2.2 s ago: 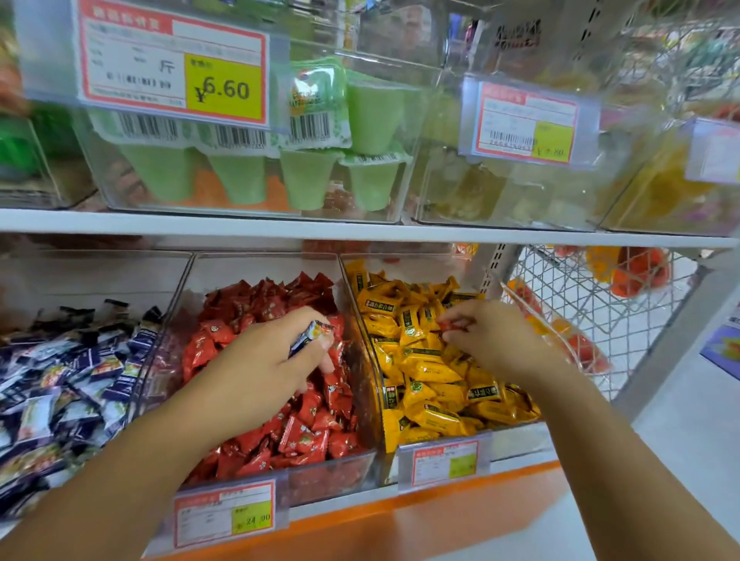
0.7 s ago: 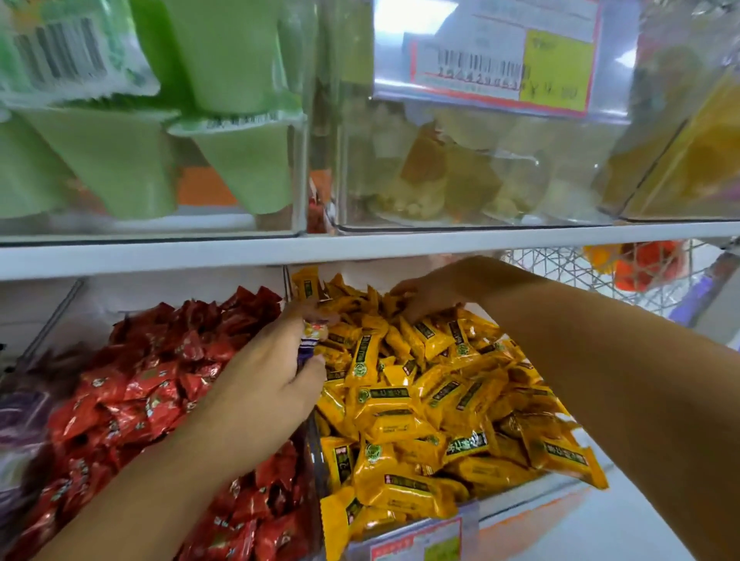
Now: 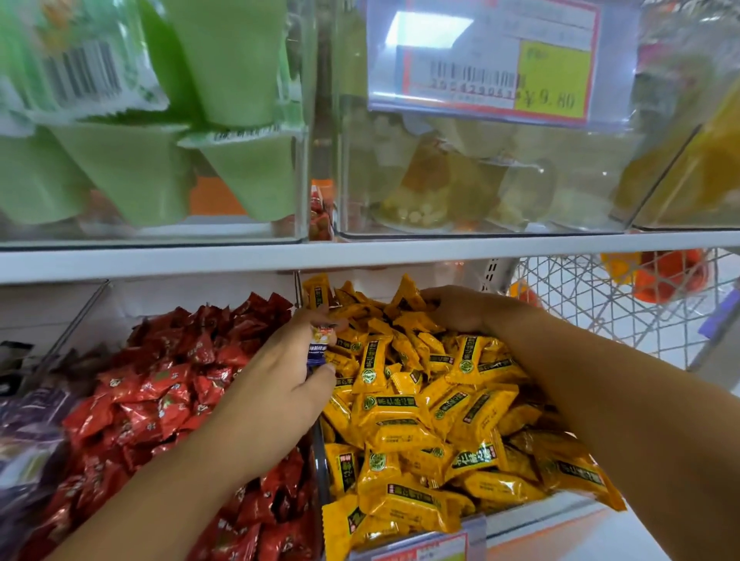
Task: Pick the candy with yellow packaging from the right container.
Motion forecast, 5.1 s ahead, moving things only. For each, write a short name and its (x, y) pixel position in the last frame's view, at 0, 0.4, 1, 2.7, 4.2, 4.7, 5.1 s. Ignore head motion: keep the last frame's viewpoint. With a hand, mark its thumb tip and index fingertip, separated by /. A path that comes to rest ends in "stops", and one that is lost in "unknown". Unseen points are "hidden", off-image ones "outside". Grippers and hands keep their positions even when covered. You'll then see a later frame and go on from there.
bunch of blue and white wrapped candies: (319, 344) (312, 333) (311, 334) (308, 344) (306, 346) (265, 379) (240, 387)
red wrapped candy: hidden hidden hidden hidden (437, 318) (323, 285) hidden
left hand: (337, 352)/(343, 318) (348, 352)/(340, 331) (362, 368)/(332, 310) (344, 348)/(337, 307) (332, 347)/(327, 314) (316, 378)/(291, 386) (291, 384)/(269, 397)

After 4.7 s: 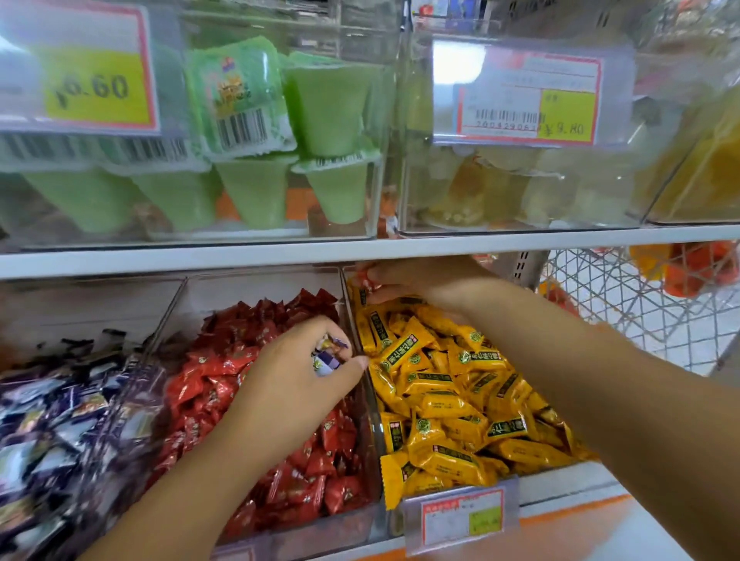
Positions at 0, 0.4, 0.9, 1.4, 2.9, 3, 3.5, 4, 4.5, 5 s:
bunch of blue and white wrapped candies: (327, 355) (309, 361) (338, 358) (335, 361) (336, 358) (336, 359) (319, 332) (326, 323) (319, 320) (332, 322)
left hand: (368, 356)/(349, 361) (350, 359)/(332, 370) (384, 357)/(381, 352) (380, 359)/(374, 361) (384, 362)/(372, 359) (383, 362)/(373, 360) (369, 333)/(356, 312) (349, 315)/(368, 320) (342, 308)/(348, 318) (357, 318)/(358, 319)
right hand: (370, 291)/(360, 287) (367, 305)/(359, 302) (452, 290)/(437, 284) (449, 321)/(425, 309) (367, 313)/(362, 302) (370, 329)/(365, 306) (389, 293)/(375, 278) (386, 377)/(361, 360) (420, 327)/(394, 332) (438, 277)/(429, 291)

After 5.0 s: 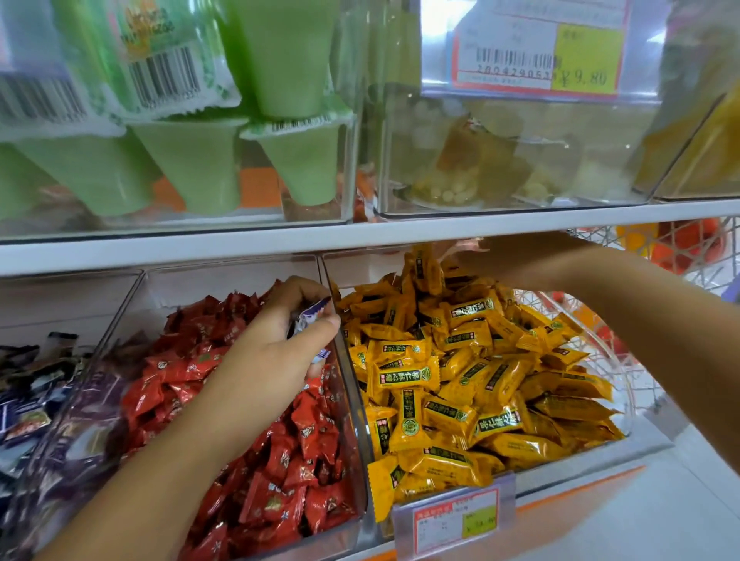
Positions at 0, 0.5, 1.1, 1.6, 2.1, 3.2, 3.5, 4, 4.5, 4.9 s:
bunch of blue and white wrapped candies: (309, 318) (295, 317) (288, 329) (334, 335) (318, 330) (331, 320) (323, 317) (326, 323) (319, 311) (323, 310)
blue and white wrapped candy: hidden hidden hidden (401, 311) (344, 325) (353, 314) (345, 310) (350, 316) (341, 302) (345, 303)
left hand: (336, 312)/(338, 313) (327, 295)/(331, 312) (326, 297)/(307, 350) (383, 315)/(390, 309) (346, 318)/(347, 337) (357, 305)/(362, 328) (348, 301)/(348, 315) (355, 309)/(355, 337) (353, 297)/(340, 304) (350, 297)/(350, 325)
right hand: (424, 262)/(415, 279) (412, 328)/(402, 308) (415, 329)/(420, 318) (408, 321)/(400, 292) (444, 326)/(463, 290) (397, 316)/(402, 276) (362, 338)/(347, 293) (436, 311)/(463, 286) (399, 317)/(389, 277) (474, 272)/(447, 267)

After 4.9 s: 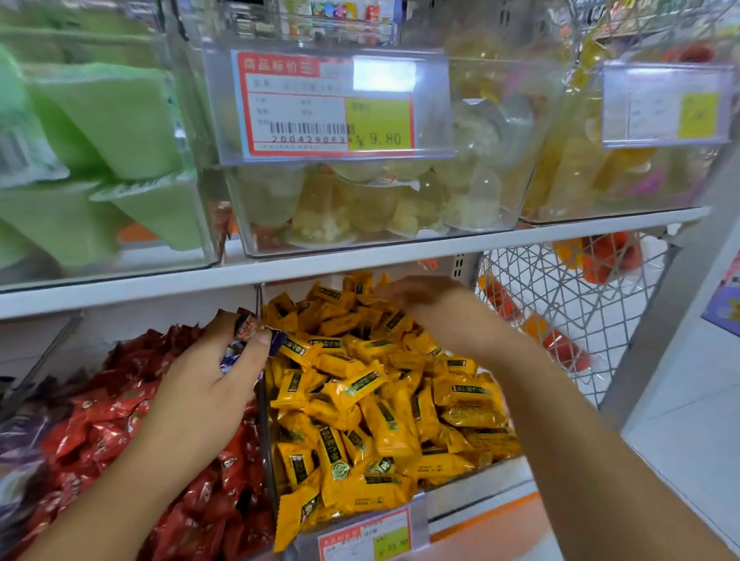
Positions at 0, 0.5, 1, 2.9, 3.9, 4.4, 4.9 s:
bunch of blue and white wrapped candies: (238, 341) (246, 348) (256, 346) (234, 344) (245, 343) stops
blue and white wrapped candy: (261, 333) (268, 338) (277, 338) (256, 332) (266, 331) stops
left hand: (265, 327)/(268, 353) (273, 330)/(276, 357) (278, 329)/(275, 356) (260, 321)/(253, 358) (268, 322)/(265, 354) (268, 326)/(260, 366) (270, 326)/(260, 365)
right hand: (401, 293)/(377, 289) (389, 327)/(381, 313) (360, 330)/(377, 311) (395, 332)/(379, 310) (402, 320)/(390, 309) (361, 319)/(355, 308) (337, 319)/(329, 310)

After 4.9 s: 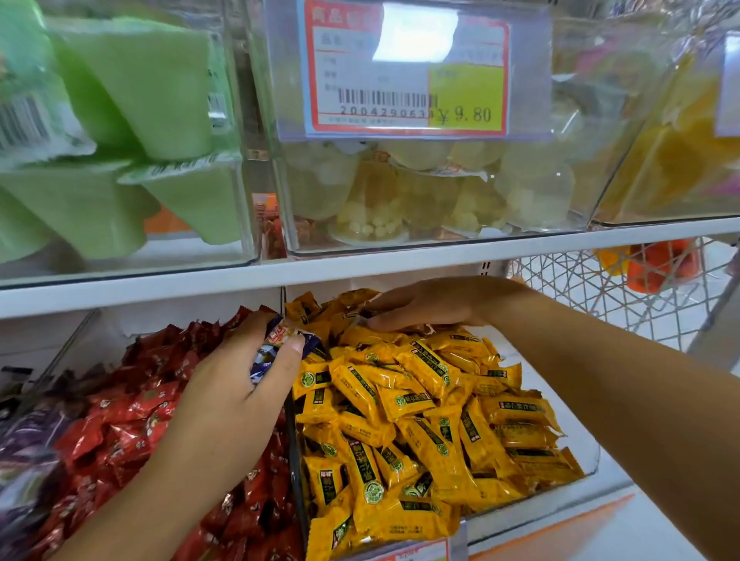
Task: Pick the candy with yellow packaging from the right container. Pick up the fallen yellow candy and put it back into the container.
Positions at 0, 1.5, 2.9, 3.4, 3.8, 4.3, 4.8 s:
bunch of blue and white wrapped candies: (272, 348) (225, 349) (80, 379) hidden hidden hidden hidden
left hand: (301, 329)/(290, 372) (255, 333)/(244, 383) (115, 369)/(129, 376) outside outside outside outside
right hand: (367, 322)/(356, 311) (385, 346)/(385, 312) (315, 442)/(322, 370) (314, 423)/(314, 377) (467, 482)/(455, 463) outside outside

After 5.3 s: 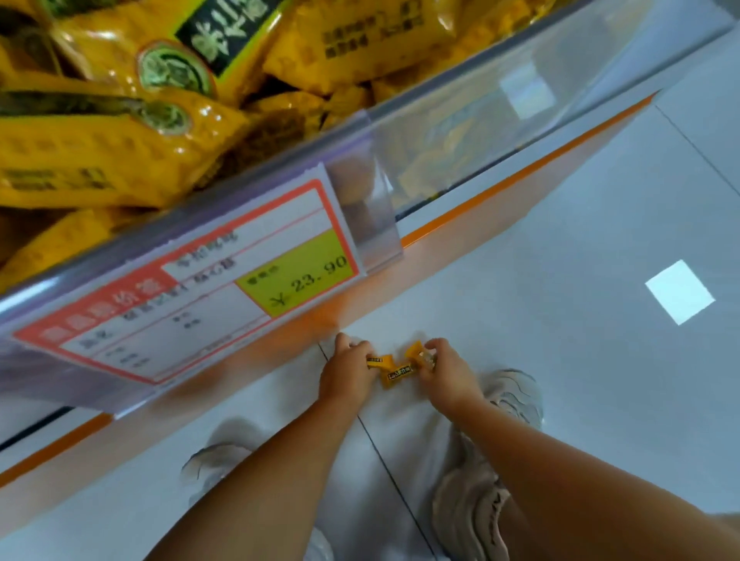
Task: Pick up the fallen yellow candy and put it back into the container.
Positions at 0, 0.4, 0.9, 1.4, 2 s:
yellow wrapped candy: (417, 354) (394, 391) (380, 394) (413, 375) hidden
yellow wrapped candy: (379, 362) (379, 393) (366, 406) (391, 401) hidden
yellow wrapped candy: (399, 374) (394, 430) (381, 433) hidden hidden
left hand: (377, 369)/(377, 356) (383, 392)/(382, 390) (369, 405)/(371, 403) (403, 405)/(394, 414) unknown
right hand: (422, 367)/(422, 349) (400, 400)/(397, 382) (377, 419)/(383, 399) (413, 398)/(423, 384) unknown

